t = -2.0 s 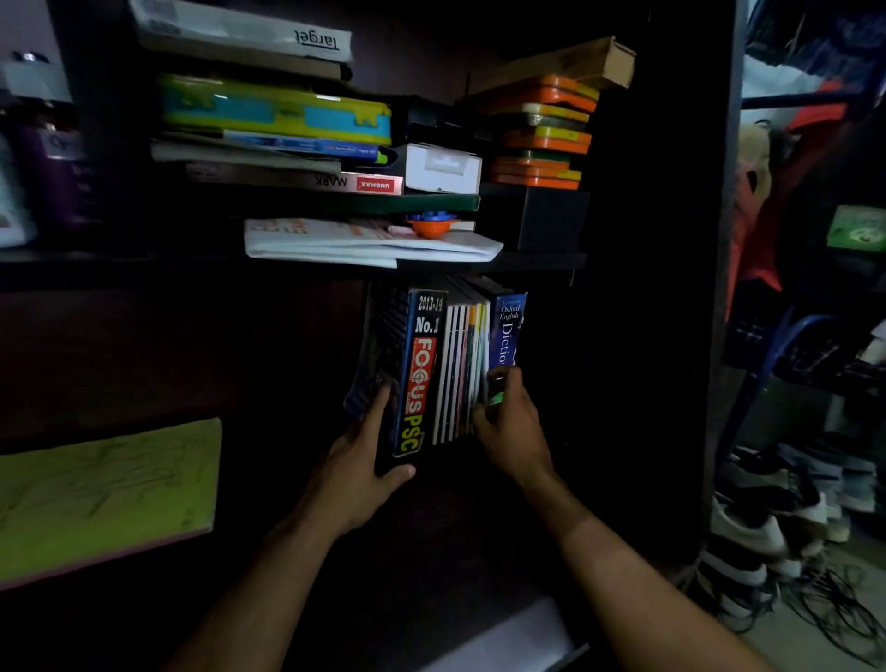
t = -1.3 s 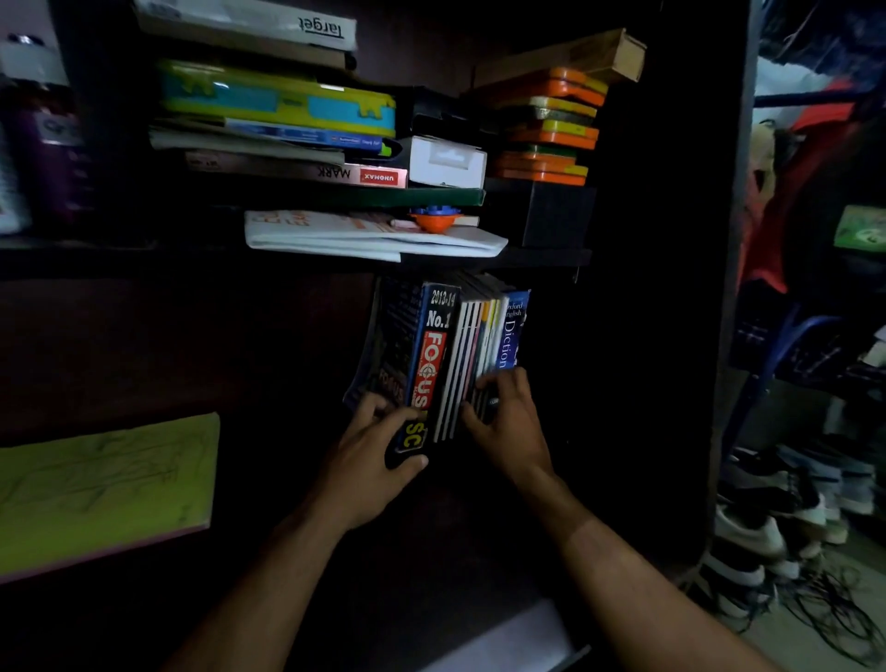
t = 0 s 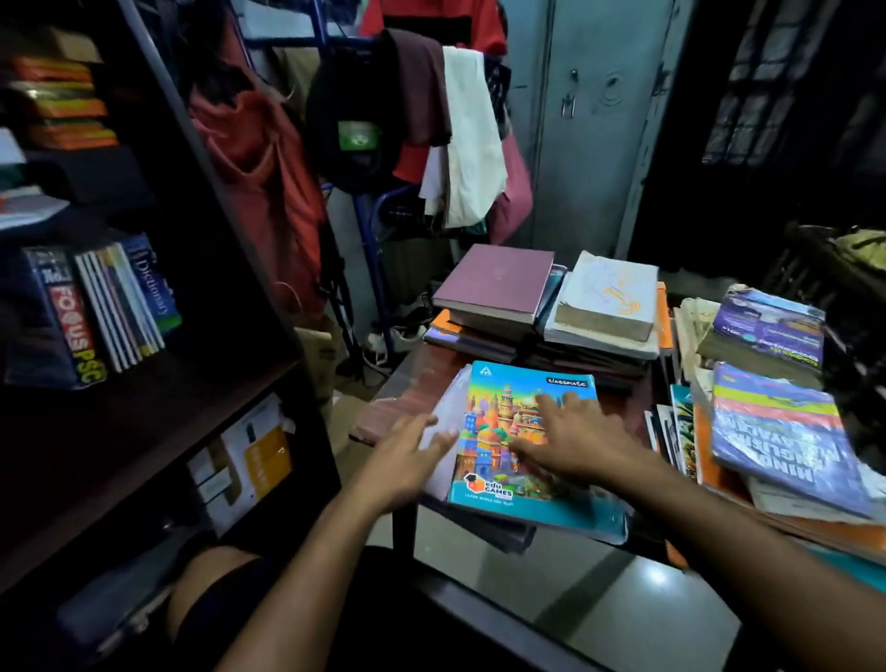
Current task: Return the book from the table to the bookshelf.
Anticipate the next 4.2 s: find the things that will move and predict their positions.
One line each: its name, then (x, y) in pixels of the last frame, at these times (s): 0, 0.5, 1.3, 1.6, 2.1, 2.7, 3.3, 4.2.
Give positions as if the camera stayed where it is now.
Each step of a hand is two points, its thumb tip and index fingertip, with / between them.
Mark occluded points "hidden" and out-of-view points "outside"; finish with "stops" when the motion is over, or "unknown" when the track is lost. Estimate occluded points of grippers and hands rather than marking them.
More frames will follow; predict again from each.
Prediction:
teal notebook with colorful castle cover: (533, 446) (520, 445) (330, 373) outside outside outside outside outside
left hand: (453, 431)/(441, 423) (493, 441)/(463, 433) (281, 425)/(274, 407) outside outside outside outside outside
right hand: (505, 441)/(537, 403) (541, 447)/(570, 408) (375, 353)/(378, 290) (42, 441)/(41, 376) outside outside outside outside

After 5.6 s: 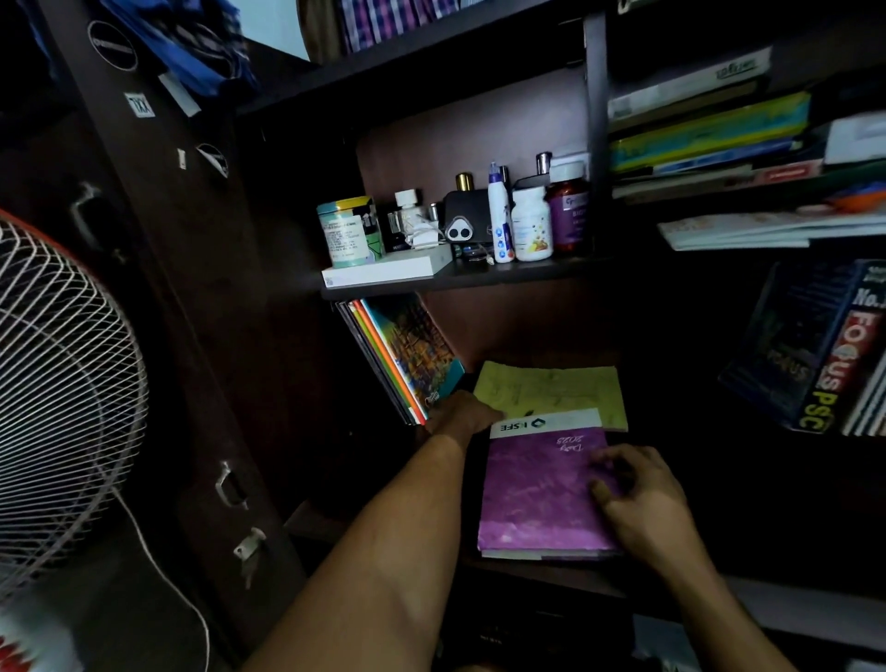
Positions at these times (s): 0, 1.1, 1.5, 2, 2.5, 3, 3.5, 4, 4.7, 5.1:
teal notebook with colorful castle cover: (415, 349) (415, 349) (415, 349) (415, 349) (415, 349) (384, 338) (398, 387) (420, 390) (445, 368) (423, 357)
thin yellow-green notebook: (551, 392) (407, 364) (416, 352) (418, 348) (416, 352) (420, 354) (354, 338) stops
left hand: (516, 416)/(477, 409) (425, 370)/(381, 354) (418, 404)/(416, 397) (458, 410)/(441, 395) (457, 407)/(416, 389) (441, 400)/(413, 384) (396, 386)/(397, 399) (387, 407)/(397, 415) (422, 383)/(402, 385) (425, 388)/(395, 386)

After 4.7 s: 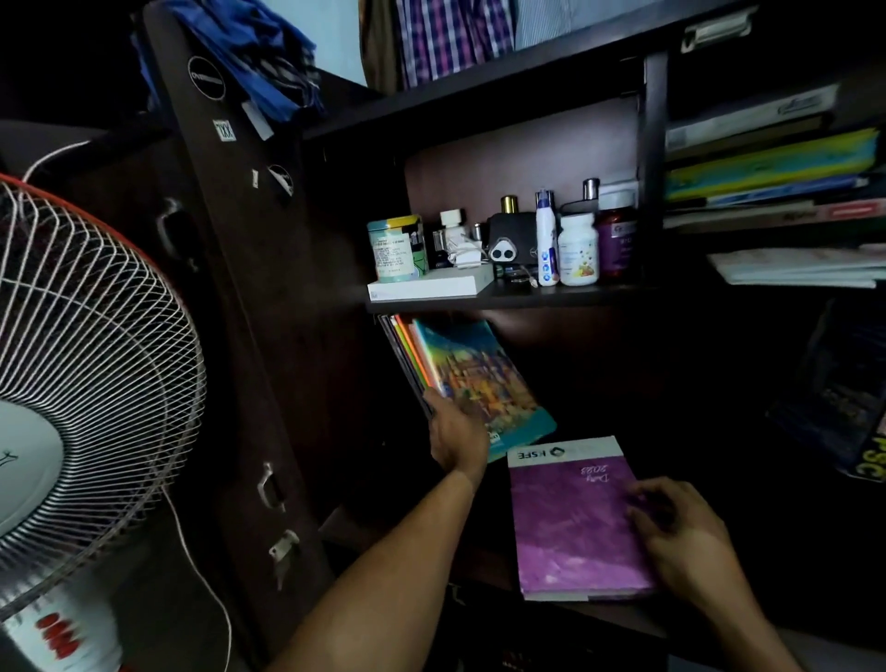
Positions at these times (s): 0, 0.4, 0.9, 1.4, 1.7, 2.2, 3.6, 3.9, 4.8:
teal notebook with colorful castle cover: (482, 385) (460, 373) (451, 366) (457, 364) (472, 385) stops
purple diary with white band: (577, 518) (577, 518) (577, 518) (577, 518) (585, 515) (618, 478) outside outside outside
thick Focus PSC book: (842, 391) (842, 391) (842, 391) (842, 391) (842, 391) (842, 391) (842, 391) outside (815, 363)
left hand: (459, 399)/(438, 399) (460, 404)/(430, 400) (466, 402)/(438, 399) (471, 404)/(444, 400) (558, 468)/(526, 446) (596, 452)/(583, 430) (782, 487)/(767, 449) (863, 439)/(841, 380) (822, 430)/(765, 388)
right hand: (629, 519)/(625, 499) (625, 516)/(622, 498) (627, 516)/(622, 500) (630, 514)/(625, 496) (647, 517)/(638, 490) (651, 481)/(680, 476) outside outside outside

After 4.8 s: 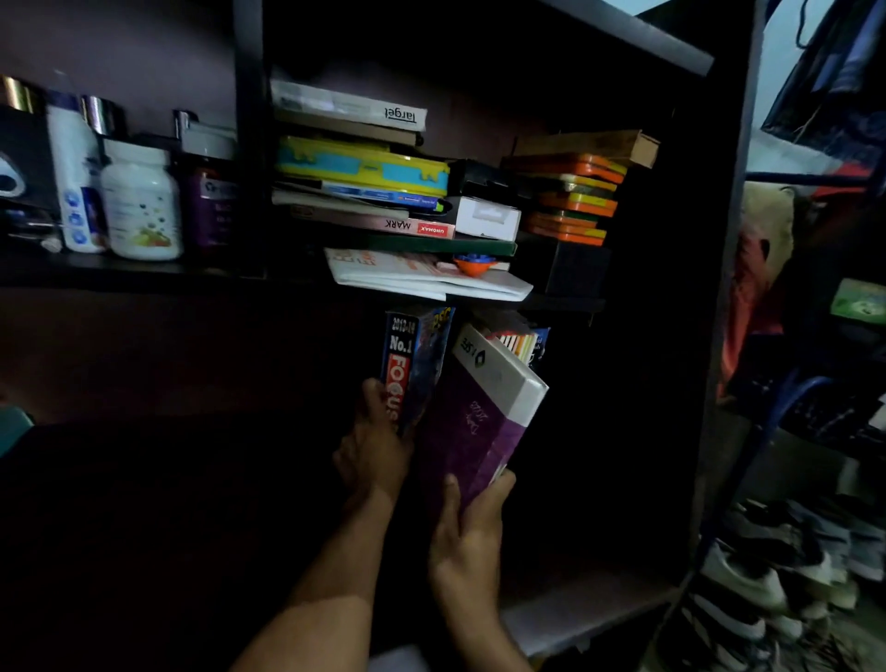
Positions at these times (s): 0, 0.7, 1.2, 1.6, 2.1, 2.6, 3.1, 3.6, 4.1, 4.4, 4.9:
teal notebook with colorful castle cover: (11, 427) (11, 427) (11, 427) (11, 427) (11, 427) (11, 427) (11, 427) (11, 427) (11, 427) (11, 427) outside
purple diary with white band: (482, 413) (479, 368) (471, 388) (471, 388) (471, 388) (471, 388) (471, 388) (471, 388) (471, 388) (471, 388) hidden
thick Focus PSC book: (407, 369) (435, 380) (439, 392) stops
notebook with plain grey cover: hidden hidden outside outside outside outside (358, 538) (237, 554) outside outside outside
left hand: (412, 422)/(375, 388) (432, 433)/(397, 383) (456, 512)/(470, 448) outside outside outside/(664, 584) (297, 547)/(290, 498) (146, 591)/(106, 568) outside outside outside
right hand: (455, 474)/(474, 457) (438, 442)/(444, 427) (465, 524)/(465, 491) outside unknown

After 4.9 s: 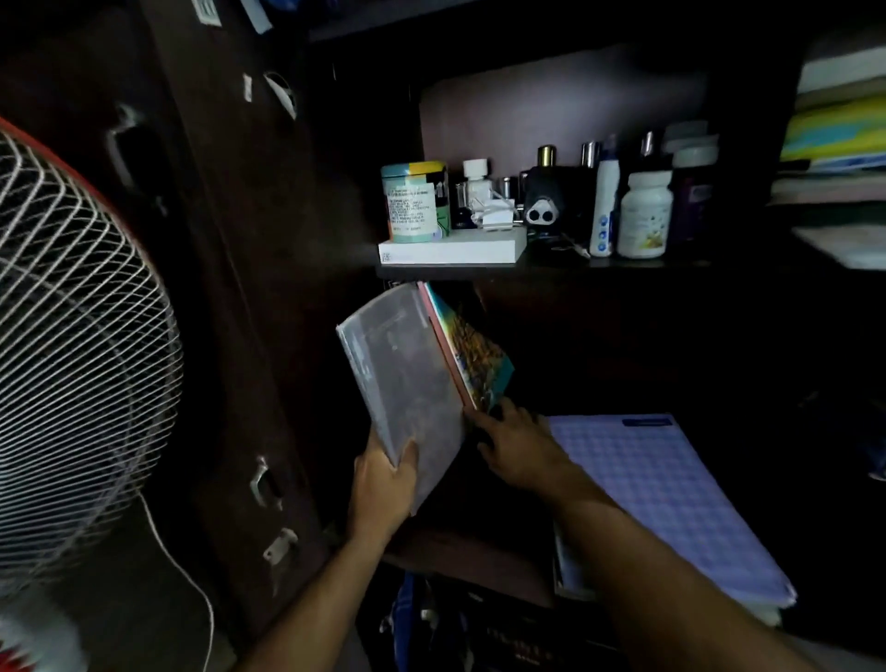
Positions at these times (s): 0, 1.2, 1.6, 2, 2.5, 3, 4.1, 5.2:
teal notebook with colorful castle cover: (473, 355) (496, 355) (491, 351) (484, 356) stops
notebook with plain grey cover: (407, 388) (454, 355) (454, 337) (473, 353) stops
blue-violet checked notebook: (658, 502) (658, 502) (658, 502) (658, 502) (643, 509) (660, 511) (560, 365) (513, 356)
left hand: (411, 436)/(392, 412) (478, 407)/(450, 384) (482, 406)/(477, 378) (538, 438)/(524, 427) (552, 445)/(551, 415) (568, 463)/(551, 445) (554, 377)/(558, 323) (582, 445)/(555, 430)
right hand: (480, 444)/(469, 404) (491, 432)/(491, 410) (493, 436)/(492, 409) (544, 396)/(537, 383) (594, 448)/(606, 421) (631, 406)/(638, 401) (617, 430)/(602, 415) (621, 436)/(625, 428)

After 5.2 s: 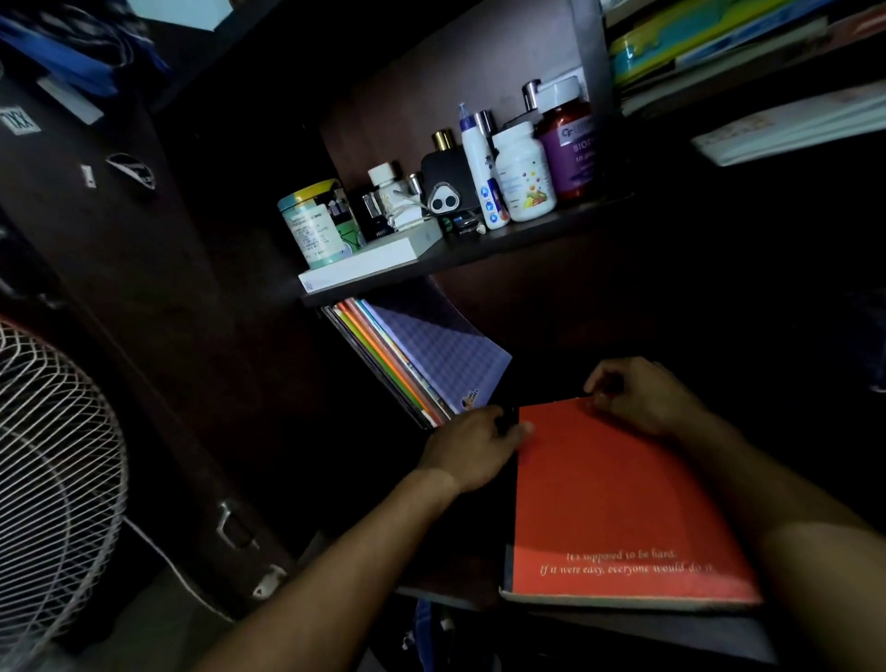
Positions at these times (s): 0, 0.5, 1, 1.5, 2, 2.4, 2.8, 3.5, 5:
teal notebook with colorful castle cover: (404, 360) (404, 360) (404, 360) (404, 360) (404, 360) (404, 360) (404, 360) (404, 360) (427, 337)
notebook with plain grey cover: (396, 363) (396, 363) (396, 363) (396, 363) (396, 363) (396, 363) (396, 363) (396, 363) (421, 343)
blue-violet checked notebook: (440, 349) (440, 349) (440, 349) (440, 349) (440, 349) (432, 350) (438, 349) (441, 345) (461, 336)
red notebook with quote: (616, 506) (482, 482) (331, 445) (356, 413) (355, 405) (344, 401) (375, 400) (356, 399) (384, 383)
left hand: (531, 425)/(512, 414) (419, 446)/(407, 415) (273, 433)/(246, 406) (307, 388)/(295, 350) (344, 453)/(322, 429) (344, 442)/(332, 425) (367, 442)/(360, 427) (351, 432)/(330, 420) (335, 360)/(394, 350)
right hand: (587, 405)/(586, 396) (565, 400)/(567, 391) (551, 428)/(558, 419) (549, 424)/(557, 416) (536, 432)/(546, 403) (449, 427)/(470, 374) (466, 422)/(475, 376) (466, 414)/(473, 369) (460, 396)/(473, 346)

